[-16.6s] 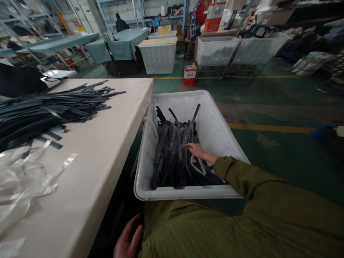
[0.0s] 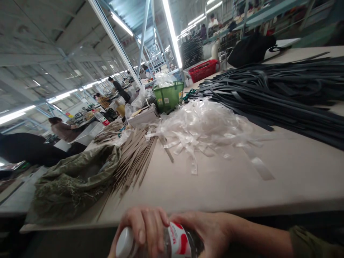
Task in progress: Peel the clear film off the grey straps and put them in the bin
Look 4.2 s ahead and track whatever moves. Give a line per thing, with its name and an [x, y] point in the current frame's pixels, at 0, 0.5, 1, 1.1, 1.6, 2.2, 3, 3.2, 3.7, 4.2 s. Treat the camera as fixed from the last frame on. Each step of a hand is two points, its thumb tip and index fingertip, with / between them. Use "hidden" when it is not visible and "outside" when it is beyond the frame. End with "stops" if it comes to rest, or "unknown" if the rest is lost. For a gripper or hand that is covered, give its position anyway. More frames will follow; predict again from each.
clear water bottle with red label: [172, 242] [190, 208] [207, 194] [207, 192] [204, 192] [208, 179] [207, 177] [206, 178] [192, 189] [192, 248]
brown cardboard strip: [167, 150] [166, 148] [133, 149] [117, 148] hidden hidden hidden hidden hidden hidden
brown cardboard strip: hidden hidden hidden hidden hidden [162, 136] [98, 123] [116, 139] [123, 150] [123, 150]
left hand: [110, 245]/[141, 232] [174, 157]/[172, 153] [119, 155]/[118, 151] [102, 153]/[101, 149] [120, 154]/[122, 152] [168, 138]/[166, 139] [82, 146]/[86, 149] [106, 153]/[108, 156] [128, 174]/[136, 157] [141, 228]/[168, 214]
right hand: outside/[168, 241] [210, 239]/[184, 204] [210, 207]/[198, 186] [210, 203]/[198, 182] [207, 205]/[195, 181] [213, 191]/[201, 171] [212, 186]/[202, 170] [209, 186]/[202, 172] [202, 206]/[188, 180] outside/[181, 229]

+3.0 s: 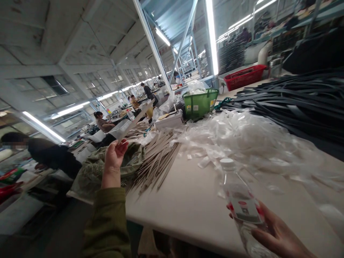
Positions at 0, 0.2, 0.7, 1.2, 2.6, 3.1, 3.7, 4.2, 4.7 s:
clear water bottle with red label: [243, 208] [241, 209] [224, 217] outside [229, 203] [228, 203] [234, 206] stops
brown cardboard strip: [134, 123] [144, 140] [154, 154] [154, 154] hidden hidden hidden hidden hidden
left hand: [119, 142]/[122, 144] [134, 150]/[136, 154] [156, 178]/[163, 162] [173, 248]/[197, 240] [148, 235]/[159, 230] [151, 232]/[161, 229] [156, 231]/[166, 228] stops
right hand: [250, 223]/[235, 197] [247, 223]/[236, 199] [236, 246]/[218, 205] outside [241, 213]/[228, 193] [242, 213]/[229, 195] [252, 217]/[235, 197] stops

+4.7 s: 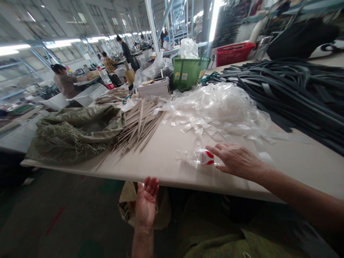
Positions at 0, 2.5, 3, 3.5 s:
clear water bottle with red label: [207, 157] [175, 182] [185, 181] [182, 180]
left hand: [140, 181]/[149, 179] [159, 163]/[160, 167] [159, 159]/[169, 160] [155, 176]/[169, 157]

